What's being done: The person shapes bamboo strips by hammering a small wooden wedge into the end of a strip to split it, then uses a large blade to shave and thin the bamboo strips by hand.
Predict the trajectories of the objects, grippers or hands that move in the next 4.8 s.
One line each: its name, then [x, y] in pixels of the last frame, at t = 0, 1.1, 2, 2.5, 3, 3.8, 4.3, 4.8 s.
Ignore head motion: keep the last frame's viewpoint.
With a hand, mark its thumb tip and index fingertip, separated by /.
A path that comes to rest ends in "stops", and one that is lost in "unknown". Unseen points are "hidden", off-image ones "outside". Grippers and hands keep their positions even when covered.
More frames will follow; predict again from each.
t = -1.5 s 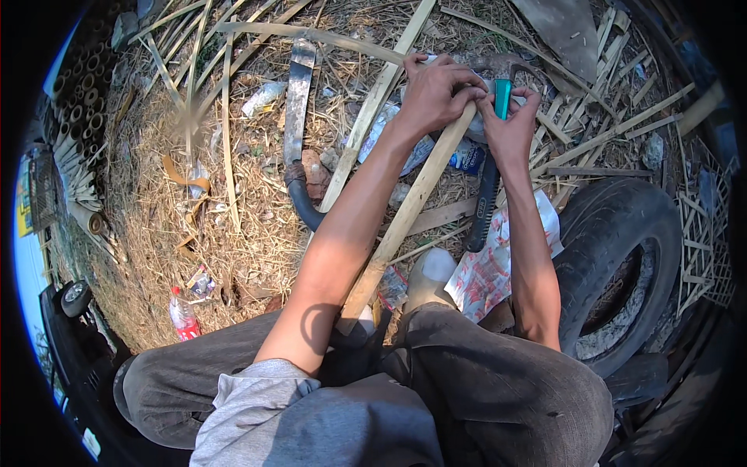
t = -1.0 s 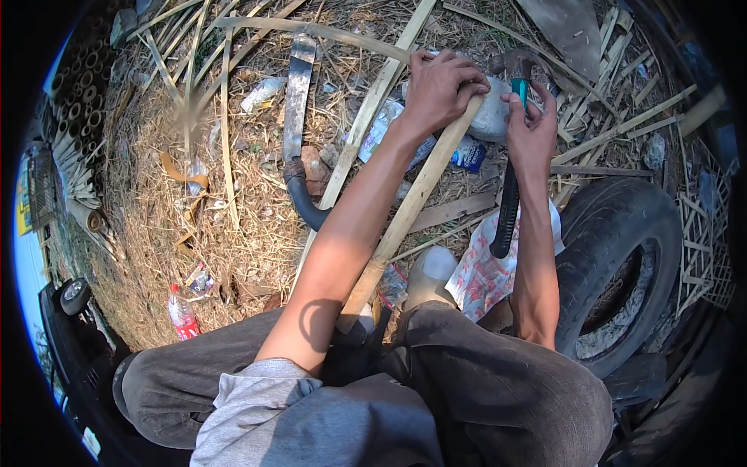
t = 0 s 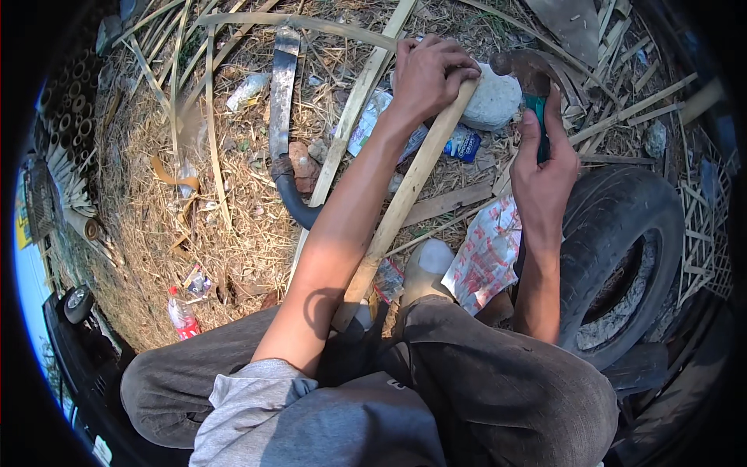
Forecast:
claw hammer with green and black handle: [539, 152] [524, 152] [527, 151] [532, 152] [520, 155] [521, 158] [479, 165] [488, 166]
left hand: [473, 75]/[471, 73] [472, 75]/[471, 71] [472, 77]/[472, 72] [474, 83]/[471, 73] [476, 100]/[468, 70] [451, 79]/[453, 62] stops
right hand: [524, 112]/[543, 84] [523, 101]/[543, 78] [521, 111]/[538, 85] [527, 111]/[546, 87] [515, 117]/[529, 94] [519, 114]/[532, 93] [455, 117]/[467, 138] [458, 114]/[478, 125]

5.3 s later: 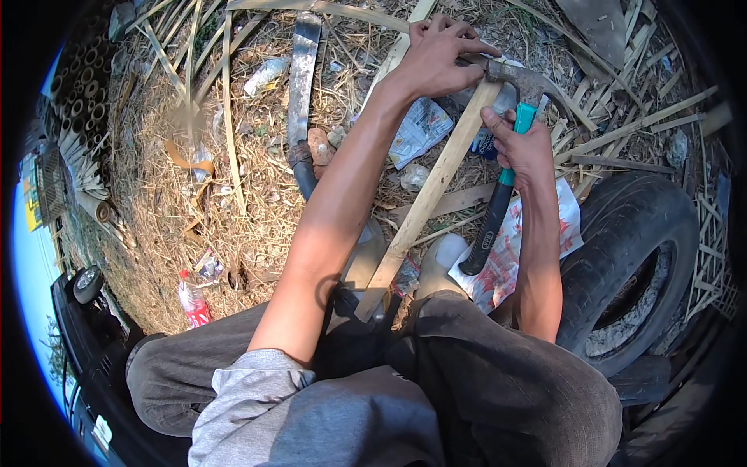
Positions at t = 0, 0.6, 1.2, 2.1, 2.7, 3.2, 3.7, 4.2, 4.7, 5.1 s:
claw hammer with green and black handle: [511, 163] [510, 164] [506, 166] [528, 179] [558, 158] [561, 145] [570, 144] [572, 148] [545, 150] [558, 142]
thin flat bamboo strip: [360, 13] [356, 14] [360, 13] [380, 16] [389, 21] [413, 23] [401, 21] [389, 20] [362, 11] [356, 17]
left hand: [481, 74]/[491, 55] [488, 107]/[494, 56] [487, 106]/[494, 58] [491, 96]/[492, 49] [488, 101]/[494, 55] [491, 100]/[495, 58] [491, 99]/[494, 59] [491, 102]/[494, 63] [488, 104]/[491, 63] [491, 113]/[492, 72]
right hand: [481, 110]/[504, 120] [484, 109]/[504, 120] [482, 107]/[499, 119] [523, 101]/[516, 119] [566, 57]/[547, 91] [531, 63]/[548, 82] [545, 57]/[554, 87] [548, 71]/[555, 88] [530, 87]/[534, 95] [548, 91]/[545, 90]

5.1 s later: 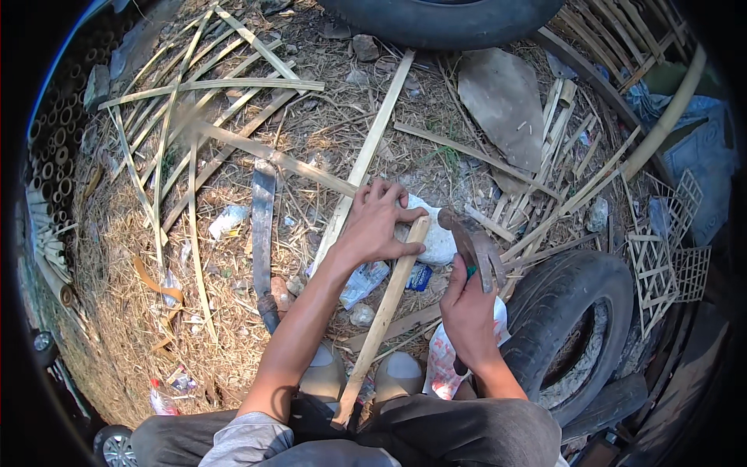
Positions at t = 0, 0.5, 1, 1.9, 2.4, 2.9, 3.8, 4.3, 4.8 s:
claw hammer with green and black handle: [469, 292] [473, 291] [474, 286] [481, 280] [473, 286] [479, 285] [473, 259] [491, 276] [485, 272]
right hand: [461, 257]/[461, 248] [460, 262]/[462, 246] [452, 252]/[457, 242] [456, 249]/[459, 234] [464, 246]/[467, 243] [457, 265]/[460, 246] [444, 280]/[468, 262] [461, 267]/[478, 253] [484, 231]/[472, 247]

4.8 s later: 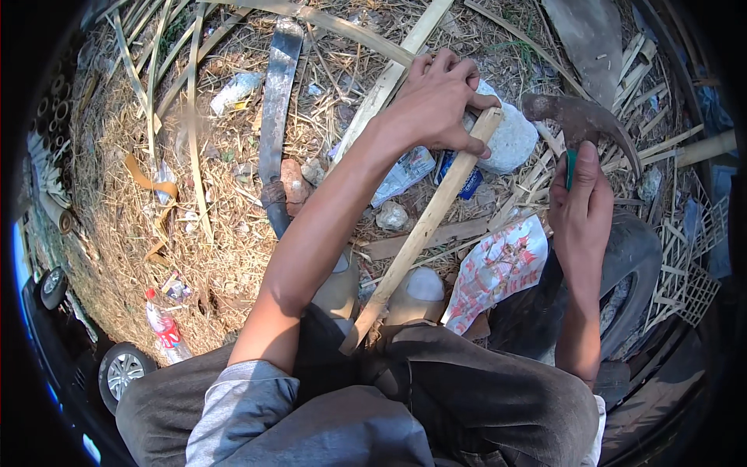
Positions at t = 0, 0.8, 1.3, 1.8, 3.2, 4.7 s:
claw hammer with green and black handle: [572, 204] [549, 218] [525, 169] [525, 165] [524, 169] [537, 209]
thin flat bamboo strip: [364, 36] [366, 33] [364, 36] [372, 23] [372, 31] [398, 42]
left hand: [481, 159]/[494, 110] [485, 160]/[497, 102] [473, 116]/[486, 93] [483, 155]/[494, 101] [487, 154]/[495, 108] [496, 148]/[498, 108]
right hand: [588, 152]/[559, 168] [566, 155]/[545, 171] [497, 121]/[509, 117] [496, 115]/[507, 116] [499, 118]/[509, 118] [533, 163]/[536, 157]

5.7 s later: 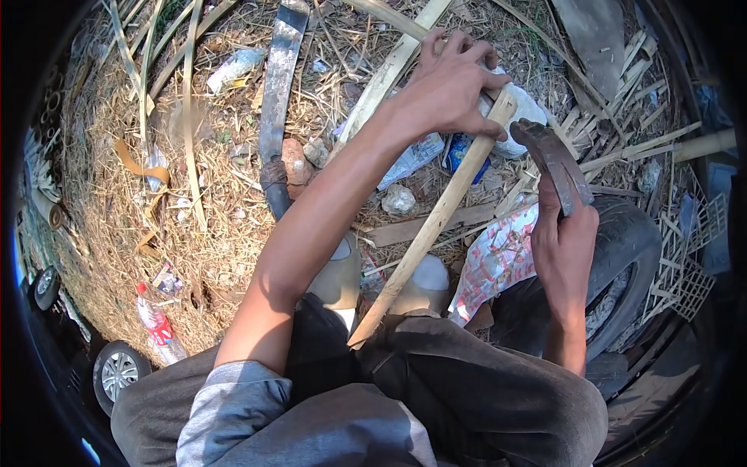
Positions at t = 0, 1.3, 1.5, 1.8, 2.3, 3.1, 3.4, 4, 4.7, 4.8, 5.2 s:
claw hammer with green and black handle: [560, 222] [544, 176] [542, 176] [548, 165] [549, 192] [600, 195] [574, 192] [603, 228] [554, 231] [550, 225] [543, 163]
wide bamboo strip with split end: [437, 222] [424, 181] [420, 182] [415, 177] [408, 173] [399, 176] [399, 175] [396, 176] [402, 155] [438, 140] [475, 163]
thin flat bamboo strip: [383, 13] [405, 5] [403, 3] [408, 0] [419, 2] outside [429, 7] [448, 25] outside outside outside
left hand: [496, 132]/[502, 72] [465, 142]/[439, 163] [465, 138]/[437, 161] [467, 131]/[436, 155] [470, 131]/[433, 158] [463, 133]/[432, 164] [470, 131]/[435, 161] [473, 121]/[447, 139] [511, 140]/[471, 126] [539, 129]/[498, 127] [582, 78]/[574, 99]
right hand: [545, 178]/[549, 170] [504, 180]/[537, 176] [512, 167]/[541, 167] [527, 159]/[546, 157] [513, 185]/[543, 183] [616, 157]/[577, 160] [597, 144]/[565, 169] [650, 179]/[599, 184] [592, 178]/[560, 199] [574, 164]/[552, 184] [546, 94]/[539, 107]

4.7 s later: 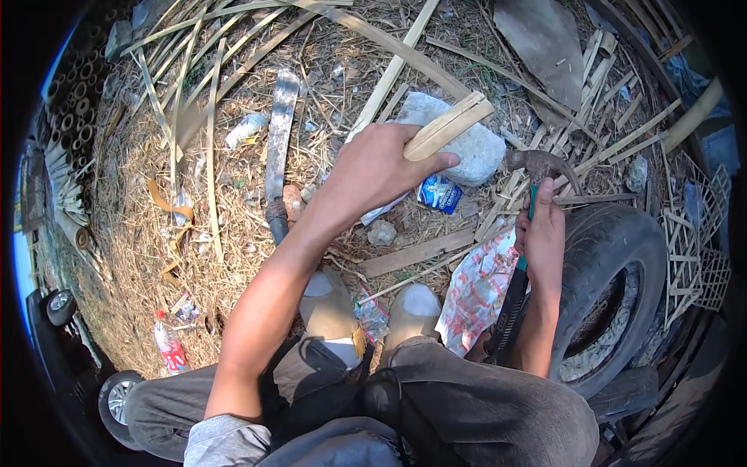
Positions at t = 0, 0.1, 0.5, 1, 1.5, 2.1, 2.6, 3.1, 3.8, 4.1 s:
claw hammer with green and black handle: [528, 239] [524, 235] [509, 181] [524, 165] stops
wide bamboo strip with split end: [368, 187] [393, 170] [421, 182] [489, 125] [480, 118] [481, 119] [392, 116] [356, 131] [324, 89] [331, 90]
thin flat bamboo strip: [385, 41] [397, 25] [414, 5] outside [258, 102] [239, 150] [233, 169] [220, 250] [197, 228] [199, 228]
narrow bamboo strip: [385, 114] [385, 114] [385, 114] [385, 114] [385, 114] [385, 114] hidden hidden [352, 166] [384, 155]
left hand: [452, 159]/[424, 156] [470, 142]/[445, 152] [494, 87]/[501, 109] [500, 10]/[517, 36] [347, 38]/[305, 32] [297, 104]/[275, 120] [287, 107]/[267, 83] [317, 114]/[319, 106] [297, 77]/[291, 77] [295, 75]/[283, 80]
right hand: [549, 178]/[527, 208] [531, 171]/[518, 196] [496, 117]/[498, 132] [523, 122]/[484, 134] [491, 102]/[483, 134] [457, 87]/[470, 131] [342, 98]/[372, 121] [381, 130]/[392, 124] [342, 167]/[347, 182] [359, 171]/[358, 184]

